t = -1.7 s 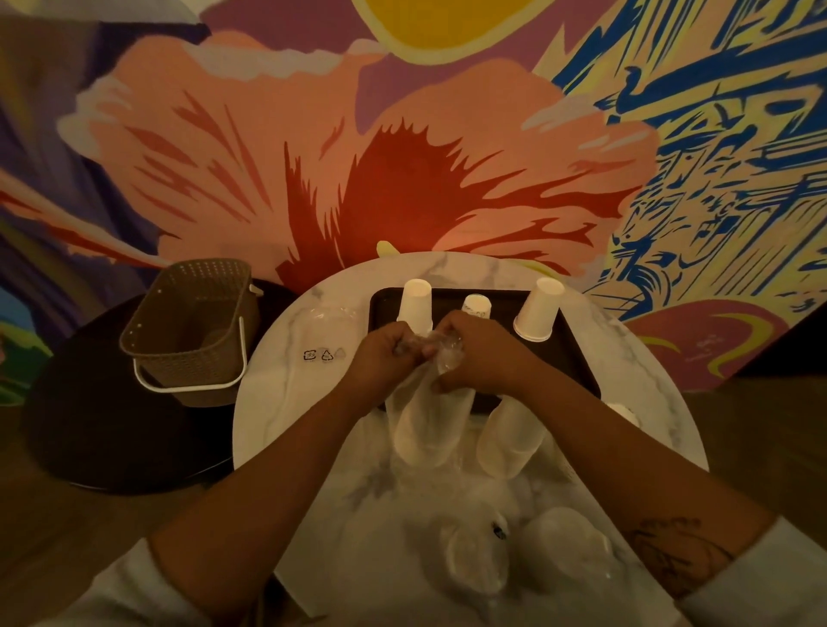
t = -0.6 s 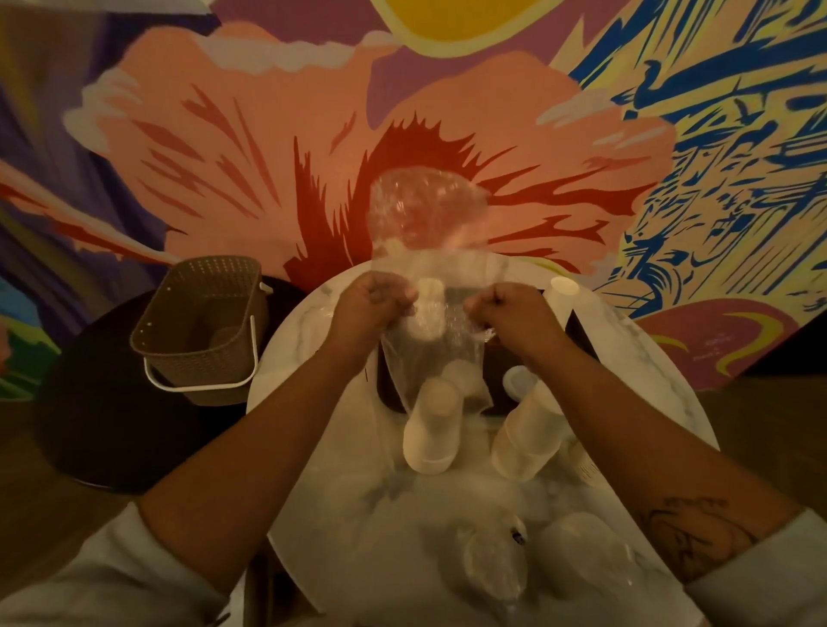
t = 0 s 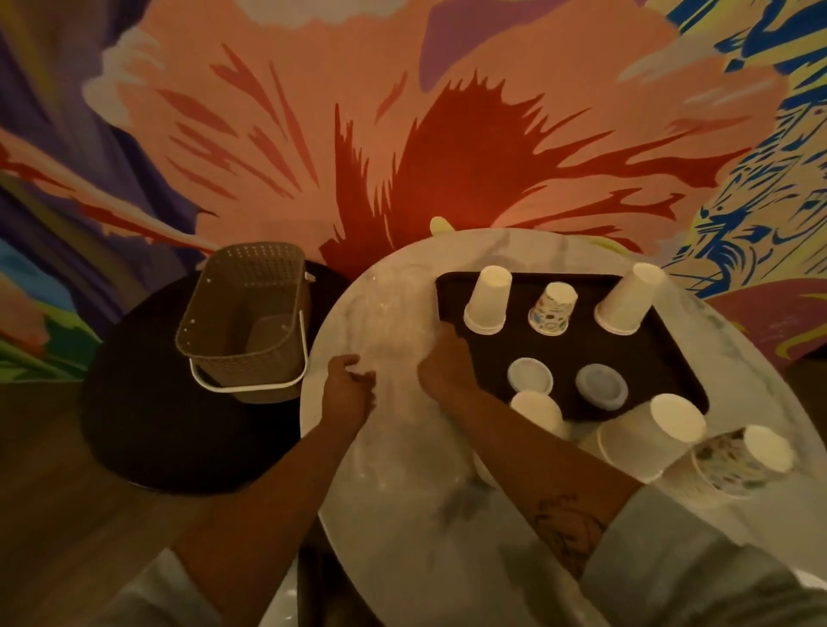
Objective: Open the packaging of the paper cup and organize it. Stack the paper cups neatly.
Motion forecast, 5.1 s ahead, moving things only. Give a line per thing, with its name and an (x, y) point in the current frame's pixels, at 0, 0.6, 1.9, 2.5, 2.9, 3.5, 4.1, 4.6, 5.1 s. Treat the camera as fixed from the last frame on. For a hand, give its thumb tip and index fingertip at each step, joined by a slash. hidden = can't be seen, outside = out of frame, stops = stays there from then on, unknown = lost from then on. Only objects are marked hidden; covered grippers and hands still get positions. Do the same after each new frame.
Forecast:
clear plastic cup sleeve: (394, 362) (380, 379) (406, 434) stops
clear plastic bag with recycling marks: hidden hidden (626, 606) outside (585, 594) outside outside outside (700, 618)
stack of white lids: (589, 610) (589, 610) (589, 610) (589, 610) (554, 554) outside outside outside outside
left hand: (364, 377)/(361, 361) (386, 419)/(364, 377) (625, 602)/(574, 550) (572, 555)/(573, 571) (463, 519)/(460, 526) (611, 522)/(610, 500) outside (636, 593)/(638, 591) (613, 584)/(606, 591)
right hand: (424, 354)/(437, 318) (405, 405)/(405, 378) (633, 601)/(614, 518) (608, 621)/(625, 600) (651, 576)/(681, 594) (672, 541)/(669, 569) (806, 468)/(766, 445) outside (661, 614)/(676, 618)

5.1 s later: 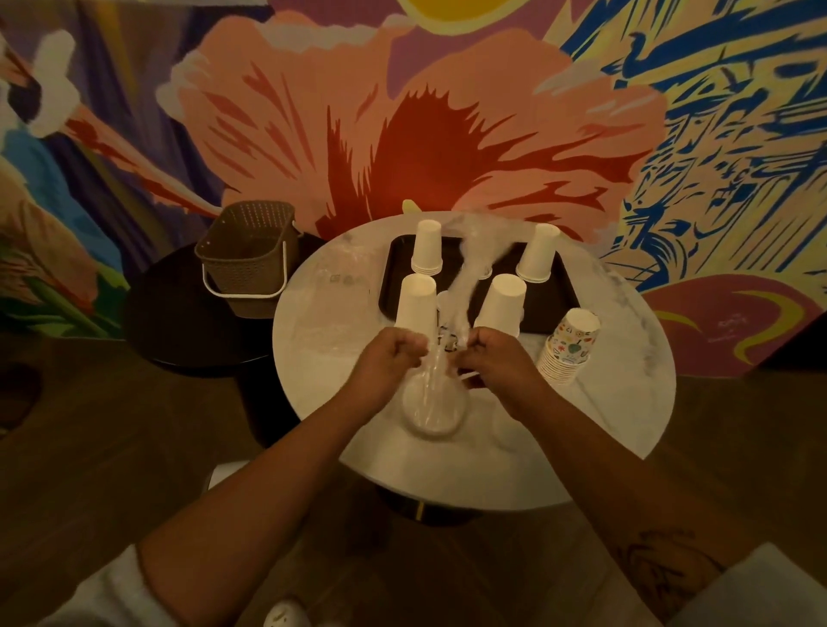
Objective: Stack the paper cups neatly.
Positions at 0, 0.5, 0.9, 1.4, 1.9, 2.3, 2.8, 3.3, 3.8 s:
clear plastic bag with recycling marks: (448, 330) (429, 354) (444, 357) (439, 348) (457, 328) (447, 334) (455, 327) (460, 344) (448, 361)
stack of white lids: (435, 407) (438, 452) (408, 453) (422, 439) (450, 394) (447, 406) (445, 395) (446, 404) (446, 412)
left hand: (421, 337)/(421, 348) (418, 338)/(423, 368) (428, 330)/(428, 339) (393, 310)/(399, 322) (426, 285)/(441, 304) (455, 245)/(450, 277) (445, 279)/(444, 275) (438, 315)/(451, 306) (433, 322)/(436, 318)
right hand: (448, 356)/(451, 351) (443, 370)/(447, 362) (449, 344)/(450, 345) (472, 312)/(473, 325) (480, 289)/(477, 296) (453, 306)/(470, 305) (483, 282)/(484, 278) (474, 314)/(467, 278) (484, 325)/(453, 317)

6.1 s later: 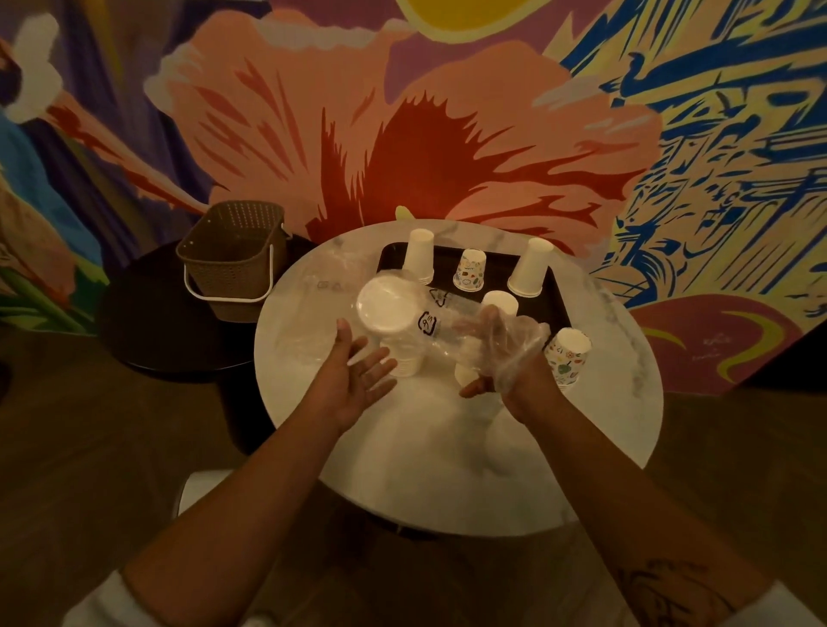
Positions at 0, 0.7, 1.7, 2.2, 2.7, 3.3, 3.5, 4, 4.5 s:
clear plastic bag with recycling marks: (450, 323) (450, 357) (454, 377) (441, 395) (381, 380) (322, 345) (324, 343) (316, 319) (284, 272)
stack of white lids: (388, 305) (392, 351) (409, 384) (402, 383) (414, 376) (432, 397) (418, 432) stops
left hand: (344, 317)/(372, 339) (377, 358)/(391, 326) (421, 362)/(415, 348) (416, 370)/(403, 355) (303, 324)/(313, 346) (248, 286)/(259, 296) (253, 285)/(262, 292) (245, 276)/(248, 285) (218, 295)/(234, 298)
right hand: (457, 351)/(471, 330) (477, 362)/(472, 344) (476, 384)/(475, 369) (462, 383)/(463, 377) (433, 387)/(430, 388) (436, 407)/(442, 410) (428, 434)/(431, 444) (286, 372)/(315, 383) (325, 233)/(327, 234)

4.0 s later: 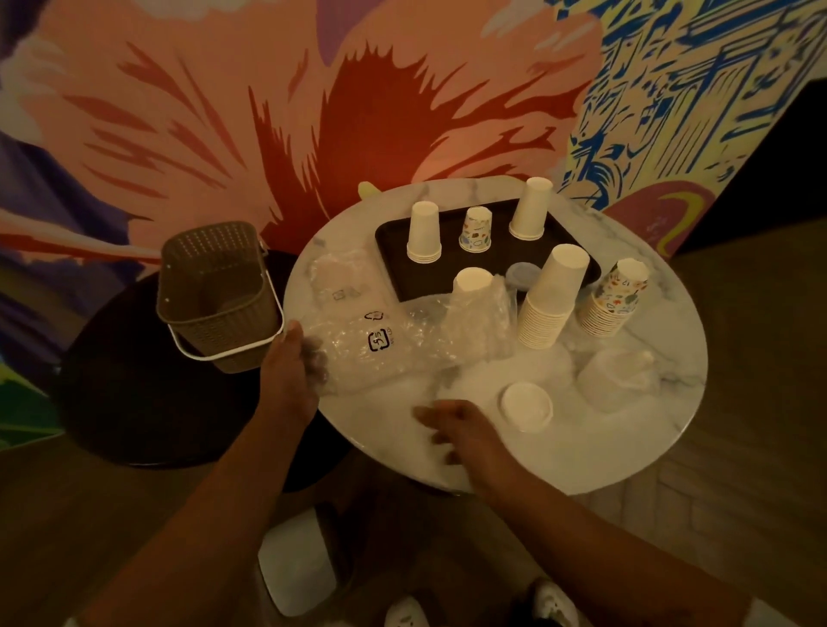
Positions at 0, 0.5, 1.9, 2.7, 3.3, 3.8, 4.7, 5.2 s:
clear plastic bag with recycling marks: (401, 339) (342, 300) (366, 319) stops
frosted plastic bag: (616, 378) (616, 378) (616, 378) (616, 378) (616, 378) (628, 370) (646, 334) (675, 307)
stack of translucent lids: (609, 381) (609, 381) (609, 381) (609, 381) (609, 381) (620, 369) (642, 345) (657, 349)
left hand: (297, 320)/(309, 330) (278, 353)/(291, 349) (393, 386)/(413, 351) (459, 347)/(464, 343) (605, 399)/(587, 371) (639, 357)/(615, 354) (613, 282)/(625, 304) (684, 267)/(663, 249)
right hand: (412, 409)/(430, 406) (374, 242)/(372, 241) (335, 273)/(310, 260) (437, 221)/(429, 210) (641, 343)/(624, 327) (635, 388)/(614, 353) (667, 326)/(671, 312) (682, 286)/(683, 289)

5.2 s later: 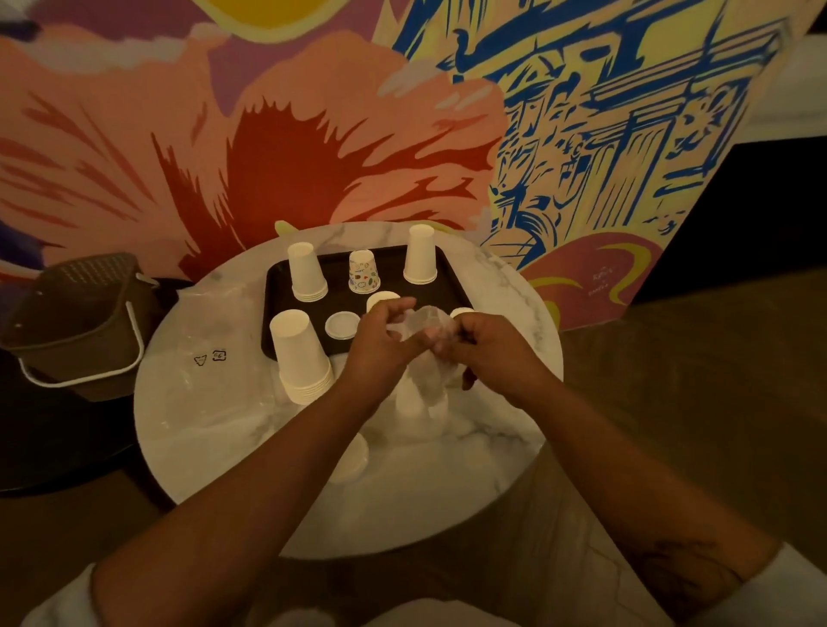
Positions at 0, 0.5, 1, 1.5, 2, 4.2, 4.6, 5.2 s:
frosted plastic bag: (428, 362) (429, 385) (441, 393) (448, 412) (464, 409) (486, 418) (490, 398) (386, 401)
stack of translucent lids: (421, 403) (398, 430) (446, 439) (431, 448) (427, 455) hidden hidden (443, 424)
left hand: (432, 322)/(424, 303) (433, 353)/(422, 339) (398, 355)/(396, 356) (396, 381)/(402, 375) (414, 383)/(402, 387) (507, 414)/(512, 415) (404, 320)/(403, 321) (284, 359)/(298, 374)
right hand: (431, 340)/(434, 343) (480, 338)/(472, 342) (458, 354)/(479, 346) (496, 385)/(505, 389) (543, 382)/(531, 381) unknown

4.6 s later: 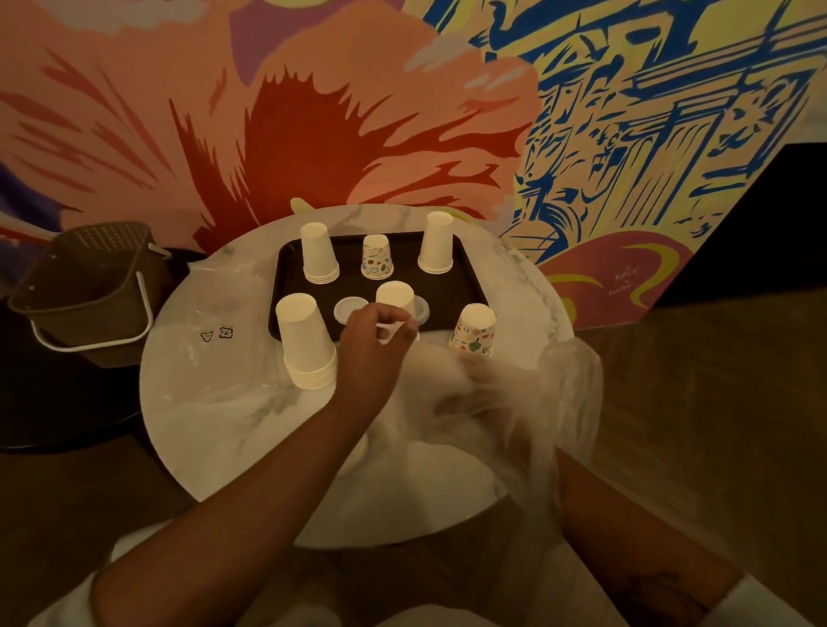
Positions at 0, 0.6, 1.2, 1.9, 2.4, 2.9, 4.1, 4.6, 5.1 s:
frosted plastic bag: (498, 407) (388, 395) (325, 382) (179, 315) (204, 305) (227, 332) stops
left hand: (413, 315)/(412, 316) (287, 345)/(301, 361) (228, 296)/(236, 292) (97, 173)/(110, 184) (226, 300)/(235, 274) (244, 323)/(248, 293) (316, 237)/(322, 233) (470, 335)/(463, 313) (492, 338)/(475, 309)

